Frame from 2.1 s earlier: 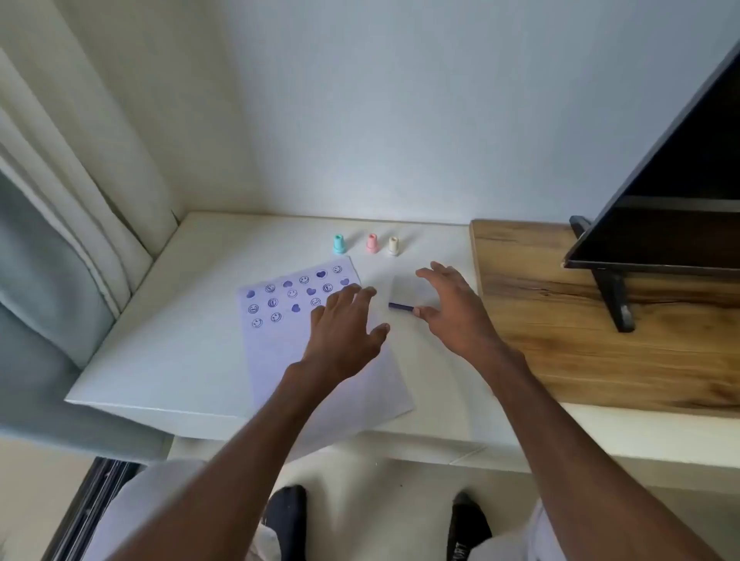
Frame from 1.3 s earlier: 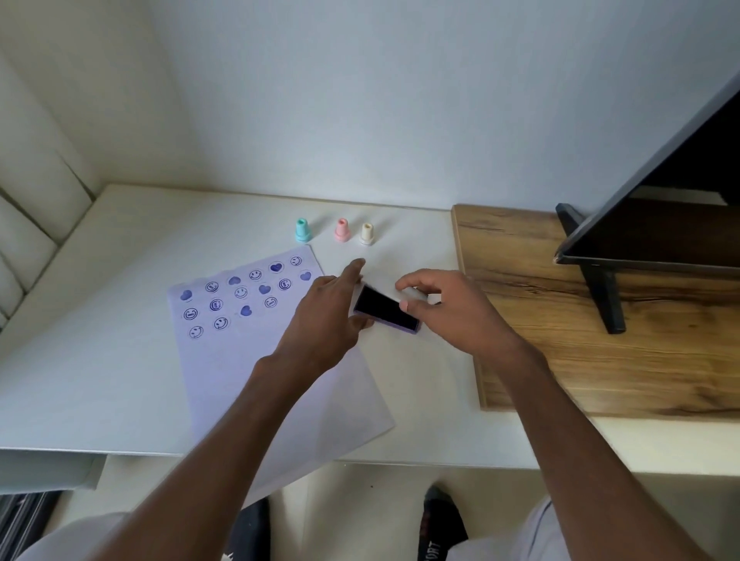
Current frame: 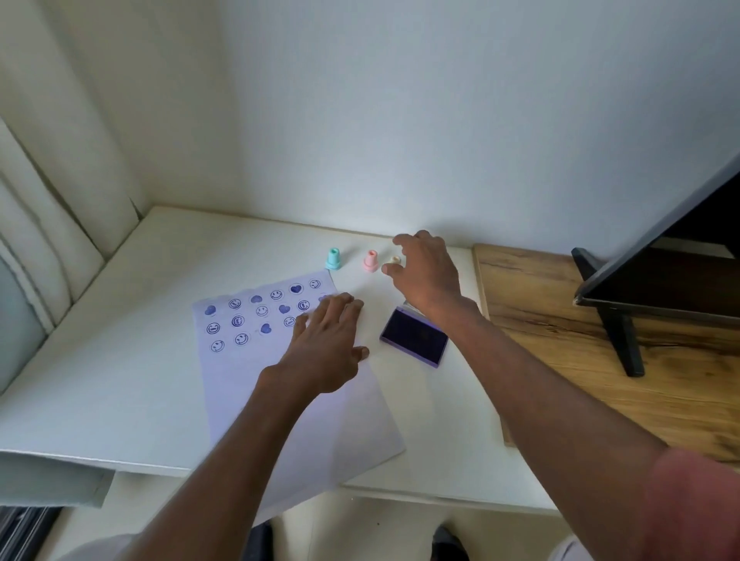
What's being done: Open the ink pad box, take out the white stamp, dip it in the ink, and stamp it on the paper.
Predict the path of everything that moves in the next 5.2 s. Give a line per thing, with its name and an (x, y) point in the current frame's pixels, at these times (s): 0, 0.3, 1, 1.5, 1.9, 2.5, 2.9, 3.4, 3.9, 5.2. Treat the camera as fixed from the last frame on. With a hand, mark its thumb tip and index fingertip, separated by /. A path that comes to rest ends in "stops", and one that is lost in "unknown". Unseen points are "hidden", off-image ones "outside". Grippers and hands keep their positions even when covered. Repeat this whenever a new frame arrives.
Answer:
white stamp: (397, 261) (400, 262) (421, 295) (418, 302) (428, 302) (405, 330) (400, 330) (403, 329) (403, 330) (315, 293)
clear stamp cap with orange sticker: hidden hidden (409, 293) (406, 300) (380, 309) (379, 347) (382, 357) (381, 368) (368, 366) hidden
left hand: (367, 348)/(362, 298) (374, 307)/(361, 277) (417, 306)/(413, 285) (404, 314)/(406, 296) (384, 317)/(381, 304) (385, 360)/(383, 342) (386, 370)/(384, 353) (382, 385)/(381, 369) (372, 382)/(368, 366) (278, 392)/(267, 372)
right hand: (391, 263)/(397, 244) (409, 256)/(406, 255) (427, 290)/(419, 298) (421, 299)/(414, 296) (435, 298)/(432, 298) (406, 327)/(410, 309) (401, 327)/(408, 309) (411, 330)/(408, 321) (404, 329)/(404, 320) (322, 294)/(316, 290)

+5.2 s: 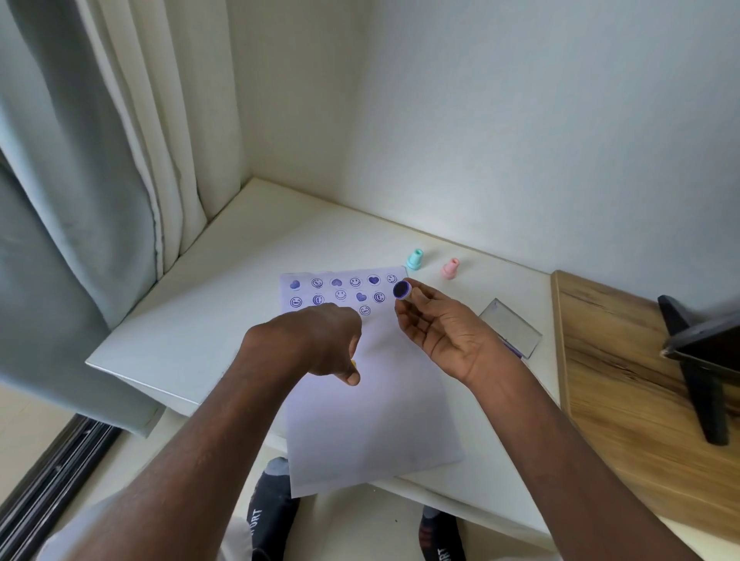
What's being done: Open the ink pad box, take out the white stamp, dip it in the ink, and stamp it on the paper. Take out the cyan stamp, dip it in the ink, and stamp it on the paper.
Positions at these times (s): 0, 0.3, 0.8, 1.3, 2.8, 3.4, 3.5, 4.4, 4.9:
white stamp: (404, 290) (397, 302) (393, 304) (385, 308) (470, 283) (474, 280) (472, 282) (504, 300) (422, 255)
clear stamp cap with orange sticker: hidden hidden hidden hidden (401, 287) (461, 278) (458, 279) (496, 301) hidden
left hand: (359, 378)/(349, 357) (374, 379)/(362, 358) (361, 376)/(348, 357) (353, 383)/(340, 364) (413, 298)/(410, 287) (463, 292)/(453, 280) (459, 293)/(451, 282) (447, 357)/(438, 327) (397, 361)/(379, 307)
right hand: (411, 293)/(404, 288) (405, 296)/(397, 295) (390, 302)/(393, 296) (387, 300)/(390, 314) (469, 290)/(459, 288) (475, 287)/(476, 272) (473, 290)/(473, 273) (500, 300)/(510, 290) (424, 262)/(426, 248)

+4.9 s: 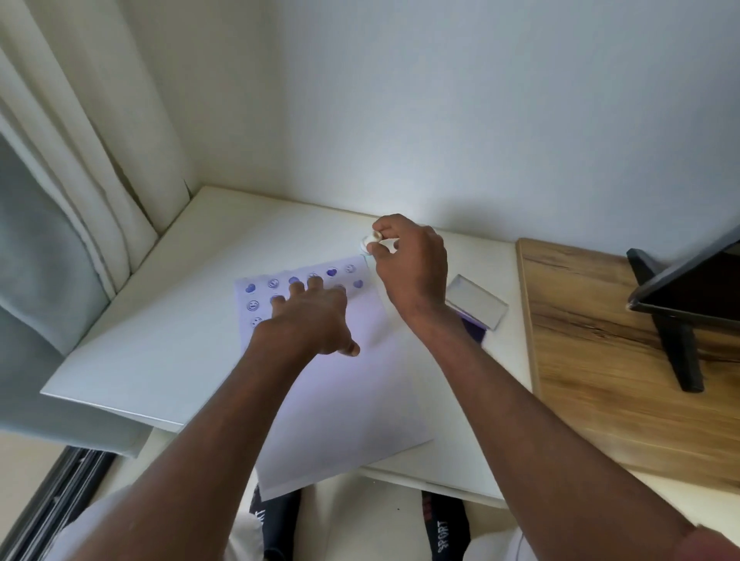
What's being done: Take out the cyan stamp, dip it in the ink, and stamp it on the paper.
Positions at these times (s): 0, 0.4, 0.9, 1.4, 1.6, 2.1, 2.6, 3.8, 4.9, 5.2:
white stamp: (371, 242) (300, 238) stops
cyan stamp: (372, 248) (372, 248) (372, 248) (393, 233) (415, 266) (442, 253) (459, 274) (455, 314) (443, 323) (440, 325)
clear cyan stamp cap: hidden hidden hidden (385, 232) (408, 259) (423, 251) hidden hidden hidden hidden
left hand: (357, 351)/(338, 299) (322, 379)/(313, 296) (344, 362)/(332, 290) (370, 259)/(362, 249) (412, 258)/(403, 256) (419, 257)/(420, 250) (403, 350)/(417, 316) (408, 350)/(417, 309) (406, 357)/(414, 320) (406, 357)/(414, 320)
right hand: (374, 248)/(375, 233) (304, 236)/(294, 229) (357, 245)/(364, 224) (397, 229)/(393, 235) (419, 256)/(412, 272) (447, 255)/(433, 255) (466, 289)/(458, 272) (452, 314)/(459, 294) (439, 327)/(446, 312) (434, 328)/(442, 308)

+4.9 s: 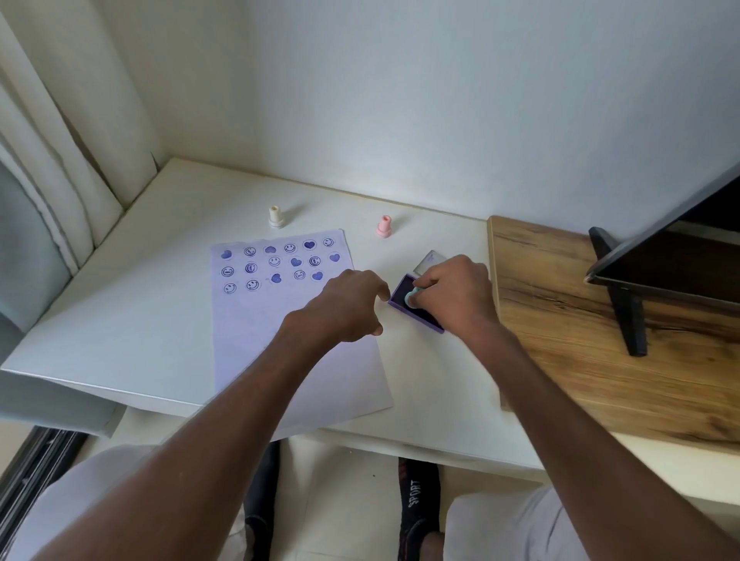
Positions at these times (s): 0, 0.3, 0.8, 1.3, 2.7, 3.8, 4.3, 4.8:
cyan stamp: (414, 296) (412, 298) (409, 298) hidden (324, 254) (338, 264) stops
left hand: (379, 329)/(387, 294) (378, 329)/(387, 294) (377, 332)/(387, 294) (376, 334)/(387, 295) (284, 355)/(315, 287) stops
right hand: (410, 299)/(417, 286) (405, 301)/(413, 282) (409, 306)/(413, 293) (407, 298)/(409, 288) (329, 245)/(327, 248) (329, 264)/(341, 276) stops

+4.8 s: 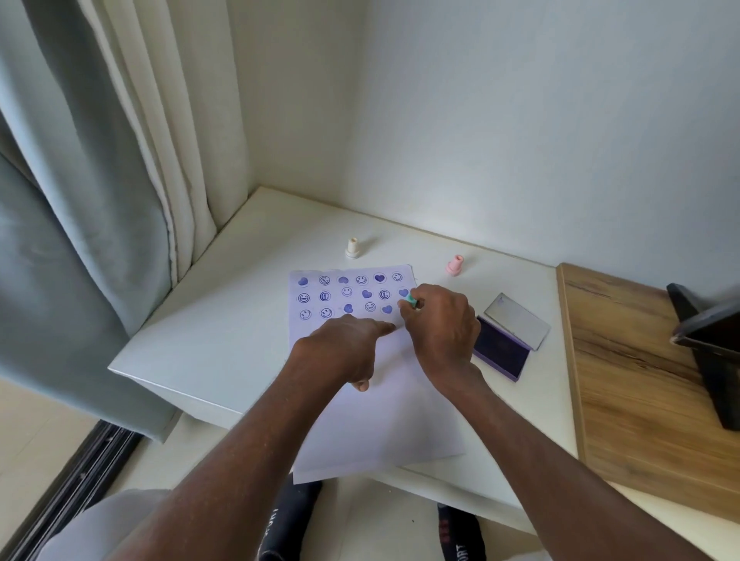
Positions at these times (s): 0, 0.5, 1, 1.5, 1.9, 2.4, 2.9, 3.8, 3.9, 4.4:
cyan stamp: (410, 300) (412, 300) (469, 261) (479, 264) (449, 266) (439, 270) (438, 276) (414, 280) (410, 286) (406, 260)
clear cyan stamp cap: hidden hidden hidden (435, 259) (426, 266) (427, 270) (427, 275) (404, 279) (401, 287) (398, 259)
left hand: (363, 381)/(393, 319) (364, 383)/(393, 319) (393, 338)/(395, 307) (438, 270)/(436, 255) (427, 277)/(422, 264) (426, 272)/(420, 268) (427, 276)/(418, 273) (412, 290)/(404, 277) (404, 293)/(398, 281) (368, 303)/(363, 270)
right hand: (403, 301)/(415, 306) (404, 299)/(416, 302) (468, 264)/(464, 269) (476, 272)/(465, 264) (456, 268)/(449, 263) (446, 272)/(443, 263) (445, 277)/(443, 267) (415, 279)/(413, 287) (411, 282)/(409, 290) (414, 258)/(414, 257)

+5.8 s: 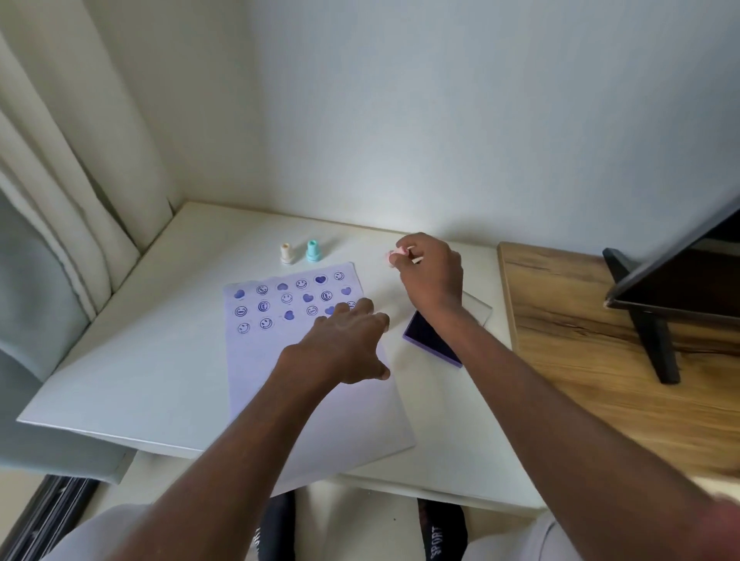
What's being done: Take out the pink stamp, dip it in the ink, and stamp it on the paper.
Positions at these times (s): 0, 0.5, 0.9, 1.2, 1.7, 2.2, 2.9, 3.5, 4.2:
pink stamp: (397, 256) (430, 281) (430, 280) (422, 280) (442, 272) (462, 259) (460, 251) (448, 258) (447, 314)
stamp cap with yellow smiley sticker: hidden (419, 276) (420, 277) (413, 277) (400, 293) (394, 328) (397, 334) (392, 337) (403, 353)
left hand: (389, 361)/(384, 323) (437, 288)/(429, 273) (428, 281)/(419, 279) (418, 283)/(415, 270) (407, 299)/(405, 285) (394, 340)/(416, 322) (401, 347)/(419, 322) (392, 347)/(407, 327) (401, 359)/(407, 334)
right hand: (402, 256)/(401, 254) (433, 283)/(421, 283) (433, 279)/(432, 268) (431, 279)/(426, 272) (443, 280)/(430, 270) (456, 264)/(441, 248) (452, 263)/(446, 243) (452, 267)/(444, 259) (441, 312)/(446, 307)

